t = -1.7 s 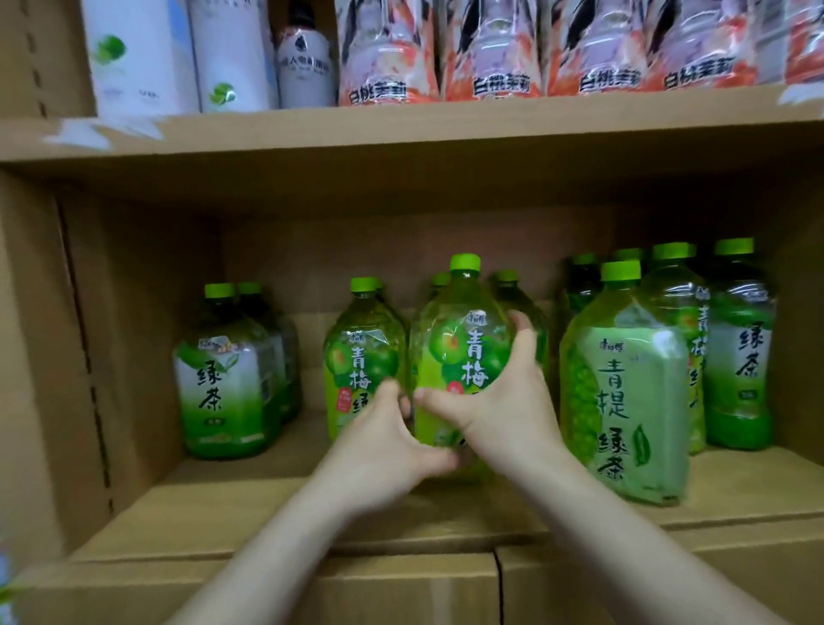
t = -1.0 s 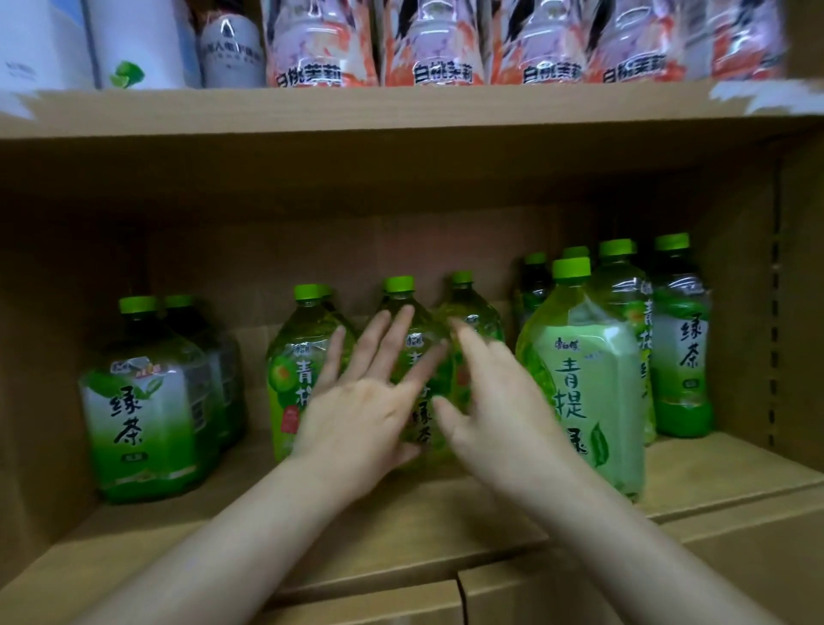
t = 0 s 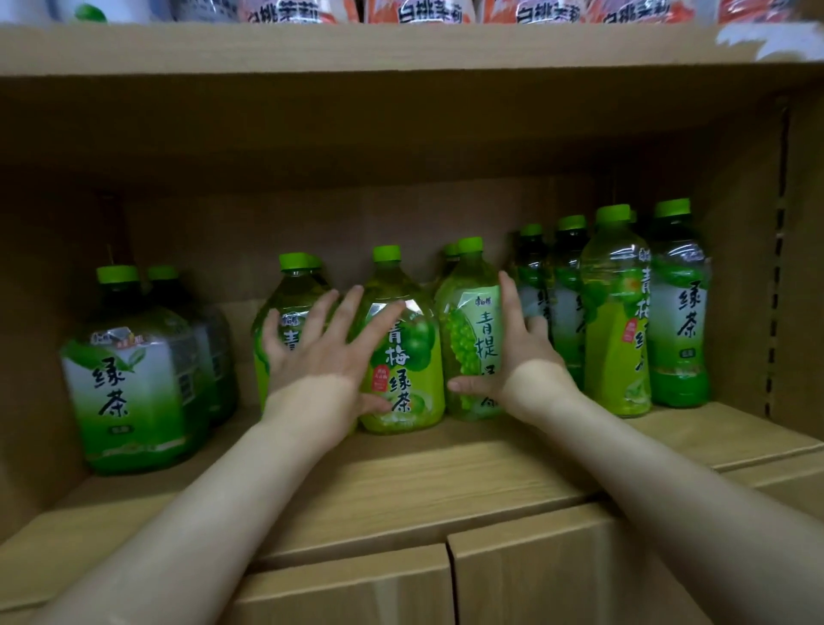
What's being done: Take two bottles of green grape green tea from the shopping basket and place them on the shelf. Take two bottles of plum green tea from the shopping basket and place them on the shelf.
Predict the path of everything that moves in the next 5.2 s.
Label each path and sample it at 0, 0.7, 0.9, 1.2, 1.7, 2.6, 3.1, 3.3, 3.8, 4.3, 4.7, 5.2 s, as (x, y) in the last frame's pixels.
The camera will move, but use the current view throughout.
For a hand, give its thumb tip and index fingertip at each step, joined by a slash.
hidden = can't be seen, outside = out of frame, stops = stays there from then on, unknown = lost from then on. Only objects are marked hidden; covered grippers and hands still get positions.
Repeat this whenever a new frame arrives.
plum green tea bottle: (294, 345) (308, 357) (307, 355) (291, 345) stops
green grape green tea bottle: (475, 335) (477, 335) (481, 336) (491, 321) stops
left hand: (397, 399)/(397, 289) (343, 388)/(252, 320) (343, 390)/(246, 320) (400, 341)/(384, 286) outside unknown
right hand: (446, 387)/(503, 267) (470, 399)/(519, 280) (488, 403)/(521, 285) (577, 365)/(547, 325) outside unknown

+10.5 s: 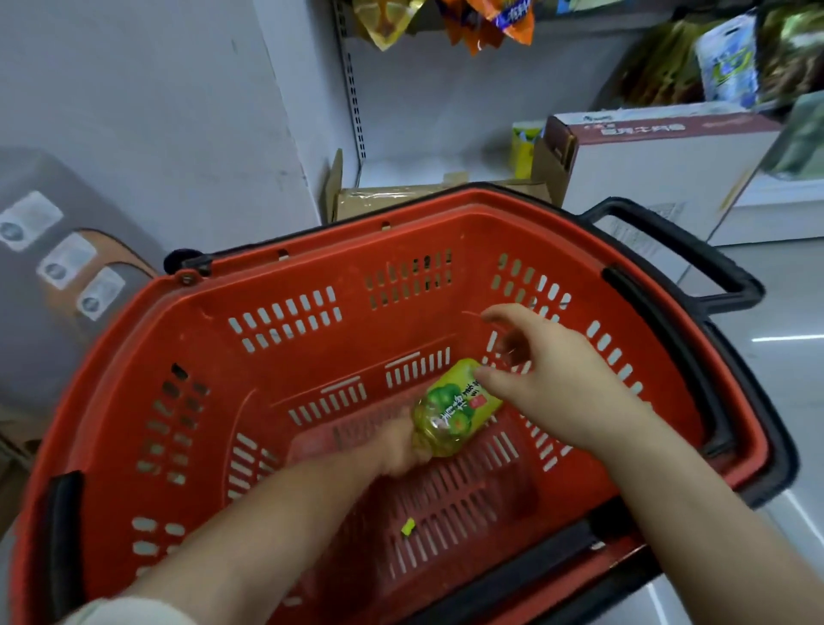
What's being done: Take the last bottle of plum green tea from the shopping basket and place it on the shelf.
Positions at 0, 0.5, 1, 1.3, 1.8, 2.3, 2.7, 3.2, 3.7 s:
plum green tea bottle: (455, 407) (376, 447) (165, 393) hidden hidden hidden hidden hidden hidden
left hand: (430, 458)/(422, 413) (375, 379)/(385, 372) (75, 211)/(65, 164) unknown
right hand: (471, 368)/(475, 305) (399, 499)/(398, 319) (109, 475)/(193, 231) unknown

